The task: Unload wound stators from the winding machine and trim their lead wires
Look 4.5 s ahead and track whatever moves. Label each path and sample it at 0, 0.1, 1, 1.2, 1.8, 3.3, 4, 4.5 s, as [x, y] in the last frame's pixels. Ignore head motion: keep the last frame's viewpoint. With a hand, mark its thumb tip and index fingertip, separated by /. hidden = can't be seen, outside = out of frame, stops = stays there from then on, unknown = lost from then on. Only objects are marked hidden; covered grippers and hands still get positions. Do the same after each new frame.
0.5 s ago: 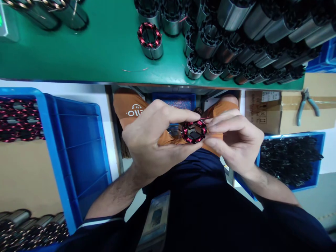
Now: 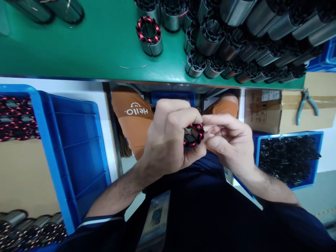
stator with red windings: [193, 134] [195, 136] [201, 138] [201, 143] [206, 152] [209, 150] [114, 21] [124, 18]
stator with copper windings: [67, 10] [67, 10] [67, 10] [67, 10] hidden hidden hidden outside
left hand: [213, 136]/[201, 121] [210, 137]/[204, 122] [207, 149]/[196, 129] [206, 151]/[212, 141] [204, 152]/[210, 143] [207, 149]/[212, 155] [130, 35]/[117, 26] [80, 6]/[61, 1]
right hand: [202, 137]/[203, 122] [199, 137]/[198, 123] [210, 147]/[213, 144] [212, 150]/[213, 147] [210, 158]/[226, 161] [220, 161]/[217, 157] [202, 152]/[197, 150] [198, 152]/[192, 152]

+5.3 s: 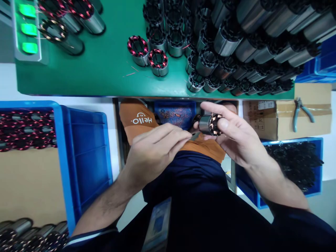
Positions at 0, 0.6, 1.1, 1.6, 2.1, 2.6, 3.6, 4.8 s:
stator with copper windings: [211, 125] [212, 127] [208, 127] [206, 138] [202, 135] [195, 143] [190, 143] [206, 152]
left hand: [185, 137]/[188, 138] [194, 129]/[189, 135] [198, 133]/[195, 134] [207, 137]/[203, 137] [209, 155]/[198, 128] [210, 153]/[214, 132] [210, 148]/[203, 132] [212, 161]/[218, 146]
right hand: [211, 120]/[198, 106] [210, 128]/[206, 104] [208, 137]/[208, 108] [201, 147]/[205, 118] [201, 141]/[203, 113] [223, 126]/[224, 126] [195, 145]/[196, 131] [224, 164]/[224, 152]

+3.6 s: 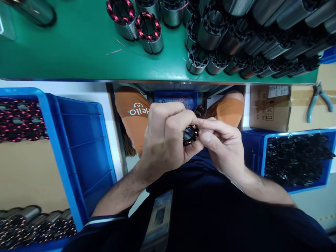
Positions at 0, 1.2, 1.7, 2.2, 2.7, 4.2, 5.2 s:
stator with copper windings: [190, 134] [209, 144] [214, 149] [215, 147] [221, 143] [127, 44] [127, 44]
stator with copper windings: [34, 11] hidden hidden hidden hidden outside [216, 108]
left hand: [213, 140]/[206, 120] [215, 154]/[222, 138] [215, 152]/[220, 143] [215, 153]/[224, 148] [215, 151]/[227, 155] [63, 27]/outside [184, 126]/[192, 128]
right hand: [196, 137]/[198, 120] [230, 158]/[230, 145] [223, 161]/[234, 163] [221, 163]/[231, 156] [220, 148]/[223, 152] [214, 154]/[212, 149] [223, 100]/[210, 93]

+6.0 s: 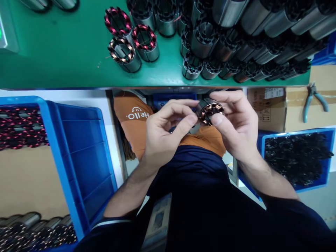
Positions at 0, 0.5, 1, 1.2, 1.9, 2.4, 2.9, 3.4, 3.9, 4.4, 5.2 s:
stator with copper windings: [210, 111] [206, 121] [197, 128] [198, 133] [185, 127] [186, 132] [188, 136] [195, 132] [197, 140] [197, 139] [203, 142]
left hand: [200, 116]/[195, 120] [195, 115]/[192, 119] [209, 138]/[206, 110] [208, 142]/[208, 111] [208, 132]/[193, 114] [207, 135]/[193, 117] [198, 131]/[199, 125] [206, 143]/[189, 121] [207, 151]/[210, 138] [200, 144]/[207, 134] [202, 147]/[208, 152]
right hand: [209, 120]/[211, 98] [205, 130]/[202, 106] [192, 144]/[197, 98] [200, 131]/[199, 122] [200, 137]/[201, 129] [193, 133]/[190, 122] [196, 132]/[195, 127] [203, 142]/[210, 139] [220, 149]/[212, 138] [214, 149]/[232, 150] [213, 158]/[217, 156]

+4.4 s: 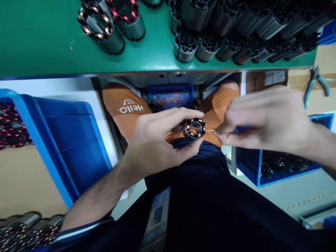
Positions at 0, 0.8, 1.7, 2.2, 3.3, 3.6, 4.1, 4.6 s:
stator with copper windings: [195, 128] [201, 130] [162, 103] [146, 32] stops
stator with red windings: outside outside outside outside [118, 71] [202, 103] [208, 99] [213, 90]
left hand: [198, 134]/[206, 123] [201, 136]/[207, 141] [172, 110]/[167, 108] [122, 26]/outside unknown
right hand: [213, 138]/[233, 138] [213, 147]/[216, 146] [218, 133]/[219, 122] [204, 156]/[201, 143] [196, 125]/[193, 72] [204, 104]/[196, 72] [212, 99]/[204, 80] [211, 100]/[215, 71]

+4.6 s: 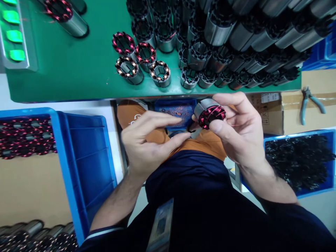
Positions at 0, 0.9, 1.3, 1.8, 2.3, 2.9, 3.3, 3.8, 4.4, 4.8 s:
stator with red windings: [210, 115] [211, 126] [197, 133] [190, 138] [189, 134] [191, 139] [194, 144] [201, 146] [204, 149] [210, 146]
left hand: [192, 132]/[186, 125] [182, 120]/[180, 124] [211, 147]/[210, 109] [201, 142]/[202, 126] [202, 131]/[198, 123] [206, 135]/[200, 124] [200, 139]/[201, 131] [207, 151]/[194, 130] [210, 158]/[214, 150] [211, 153]/[222, 155]
right hand: [207, 125]/[211, 102] [210, 132]/[207, 108] [193, 146]/[198, 107] [237, 117]/[237, 114] [201, 140]/[207, 138] [196, 140]/[198, 126] [197, 140]/[199, 137] [207, 148]/[213, 147] unknown

